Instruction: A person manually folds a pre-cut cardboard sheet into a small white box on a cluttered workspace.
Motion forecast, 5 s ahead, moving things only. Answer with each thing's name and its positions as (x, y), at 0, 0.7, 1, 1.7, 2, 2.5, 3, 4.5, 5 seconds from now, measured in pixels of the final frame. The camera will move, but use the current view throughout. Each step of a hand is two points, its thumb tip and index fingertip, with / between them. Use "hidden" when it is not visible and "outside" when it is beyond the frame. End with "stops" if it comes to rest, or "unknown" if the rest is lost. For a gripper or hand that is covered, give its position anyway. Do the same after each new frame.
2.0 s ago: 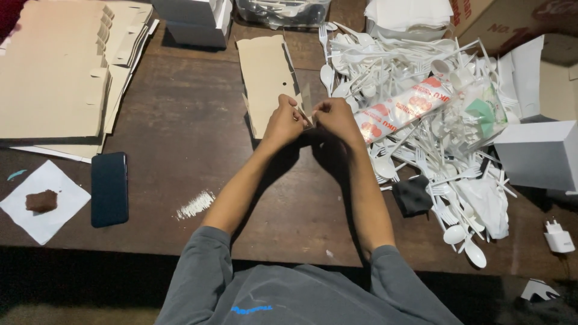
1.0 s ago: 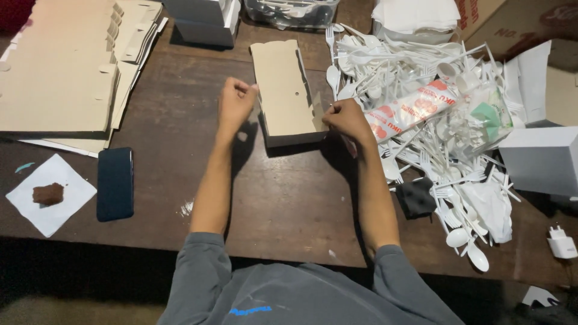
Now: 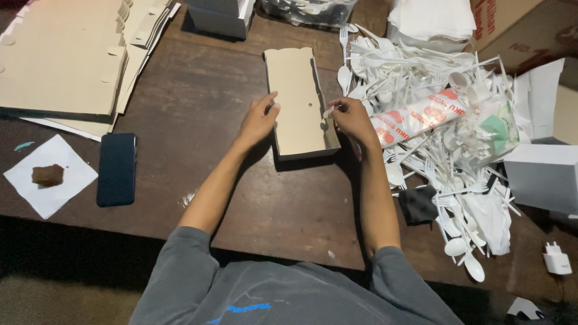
left hand: (277, 105)/(273, 90) (285, 120)/(278, 100) (278, 118)/(279, 98) (284, 112)/(275, 114) (286, 119)/(273, 104) (281, 117)/(266, 110) (281, 124)/(273, 124) (274, 119)/(258, 111) (273, 119)/(258, 110)
right hand: (333, 115)/(328, 106) (331, 120)/(330, 107) (334, 122)/(329, 93) (329, 111)/(333, 113) (330, 116)/(345, 103) (322, 105)/(329, 113) (280, 119)/(282, 126) (283, 121)/(280, 121) (283, 122)/(278, 122)

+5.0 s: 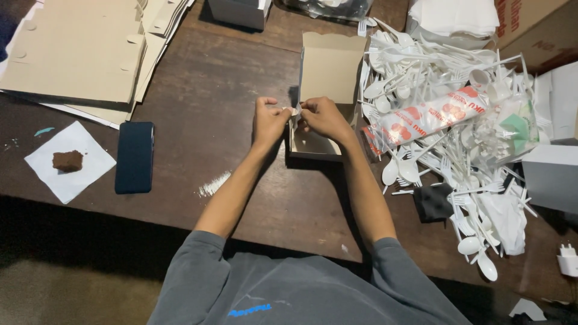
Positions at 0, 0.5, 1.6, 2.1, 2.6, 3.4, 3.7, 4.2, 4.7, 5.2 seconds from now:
foldable white cardboard box with tan interior: (325, 101) (325, 100) (317, 103) (321, 103) (319, 101) (316, 108) (315, 106) (311, 106) (302, 90) (297, 82)
left hand: (290, 110)/(275, 101) (293, 110)/(277, 103) (289, 107)/(289, 104) (289, 106)/(288, 103) (289, 111)/(287, 100) (306, 98)/(295, 118) (349, 127)/(334, 135) (336, 122)/(333, 124) (330, 108)/(328, 110) (322, 97)/(321, 99)
right hand: (301, 114)/(295, 114) (299, 108)/(295, 110) (301, 115)/(300, 124) (292, 118)/(289, 116) (317, 114)/(312, 115) (344, 136)/(339, 127) (343, 135)/(338, 124) (339, 129)/(339, 120) (341, 106)/(338, 112) (343, 102)/(340, 106)

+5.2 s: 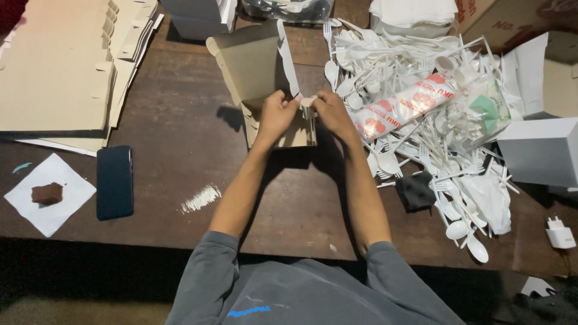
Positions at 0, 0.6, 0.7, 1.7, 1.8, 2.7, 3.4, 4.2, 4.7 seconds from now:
foldable white cardboard box with tan interior: (267, 90) (266, 88) (268, 88) (279, 108) (283, 105) (287, 109) (291, 107) (290, 111) (297, 115)
left hand: (294, 102)/(294, 104) (297, 95)/(297, 99) (292, 94)/(294, 98) (304, 121)/(299, 122) (308, 121)/(306, 117) (256, 85)/(247, 58) (253, 84)/(260, 56) (253, 89)/(258, 51) (269, 84)/(271, 67)
right hand: (314, 104)/(312, 109) (307, 103)/(307, 108) (307, 104)/(307, 108) (307, 116)/(308, 108) (308, 117)/(310, 108) (300, 111)/(316, 85) (321, 85)/(347, 44) (323, 85)/(329, 64) (334, 80)/(339, 82)

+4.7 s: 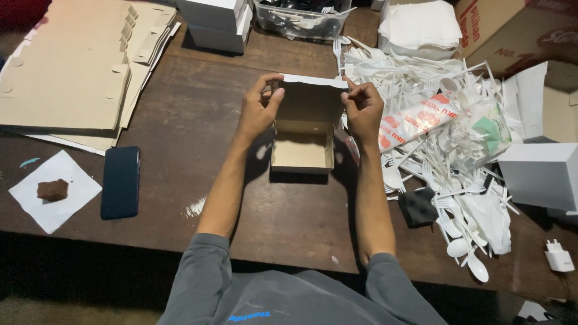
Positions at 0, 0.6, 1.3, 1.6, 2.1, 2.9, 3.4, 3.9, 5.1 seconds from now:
foldable white cardboard box with tan interior: (305, 125) (317, 131) (322, 131) (328, 128) (328, 126) (328, 129) (326, 134) (296, 119) (282, 119)
left hand: (281, 93)/(284, 77) (293, 93)/(288, 86) (293, 94)/(295, 89) (293, 92)/(298, 90) (297, 93)/(300, 91) (297, 97)/(307, 86) (300, 99)/(307, 87) (263, 89)/(262, 70) (317, 87)/(312, 87)
right hand: (343, 93)/(348, 95) (299, 98)/(299, 94) (303, 95)/(301, 92) (306, 95)/(304, 93) (301, 97)/(305, 91) (305, 97)/(303, 100) (303, 99)/(303, 107) (319, 94)/(320, 92) (318, 92)/(315, 86)

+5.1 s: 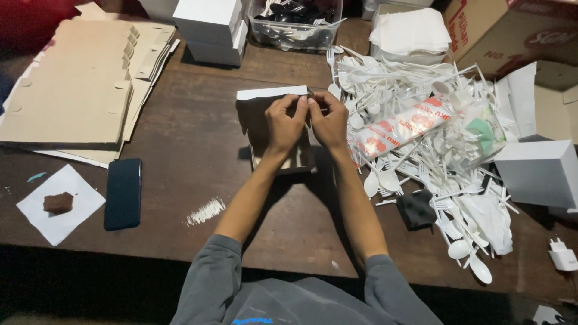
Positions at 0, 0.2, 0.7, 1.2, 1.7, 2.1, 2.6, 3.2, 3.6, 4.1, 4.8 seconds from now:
foldable white cardboard box with tan interior: (276, 128) (276, 130) (276, 125) (277, 123) (278, 122) (272, 124) (270, 121) (295, 124) (295, 134) stops
left hand: (309, 96)/(304, 97) (303, 97)/(302, 97) (302, 96)/(304, 98) (306, 97)/(308, 98) (306, 102)/(307, 101) (305, 101)/(300, 105) (302, 100)/(302, 102) (252, 103)/(254, 104) (275, 121)/(272, 106) (269, 134)/(255, 119) (270, 140)/(261, 134)
right hand: (311, 101)/(308, 95) (315, 99)/(311, 96) (316, 95)/(313, 95) (317, 95)/(313, 96) (309, 100)/(312, 94) (310, 104)/(309, 97) (305, 104)/(306, 98) (324, 103)/(328, 87) (329, 118)/(320, 101) (317, 130)/(320, 113) (306, 137)/(318, 114)

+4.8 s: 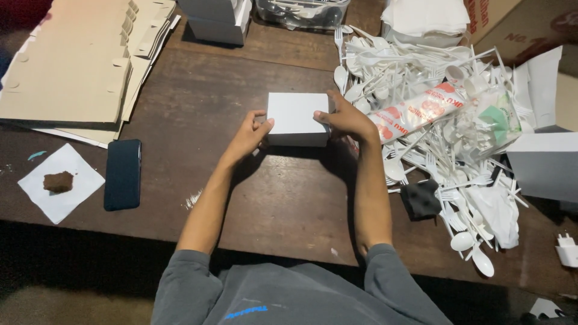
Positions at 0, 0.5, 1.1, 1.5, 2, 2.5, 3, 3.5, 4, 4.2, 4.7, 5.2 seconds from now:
foldable white cardboard box with tan interior: (298, 118) (295, 115) (280, 110) (277, 104) (278, 98) (281, 95) (272, 84) (262, 80) (291, 102) (290, 113) (296, 122) (291, 120)
left hand: (273, 122)/(264, 115) (277, 121)/(261, 111) (300, 147)/(279, 111) (298, 143)/(280, 109) (287, 134)/(282, 109) (276, 133)/(280, 114) (271, 116)/(260, 100) (271, 109)/(229, 96) (265, 104)/(255, 112) (264, 106)/(256, 96) (269, 113)/(269, 93) (260, 114)/(258, 98)
right hand: (310, 120)/(324, 96) (297, 129)/(316, 95) (285, 120)/(303, 95) (283, 137)/(303, 95) (281, 133)/(300, 95) (291, 117)/(298, 95) (279, 104)/(299, 83) (280, 95)/(313, 83) (314, 104)/(322, 95) (316, 109)/(315, 112) (316, 101)/(321, 92) (304, 119)/(319, 104)

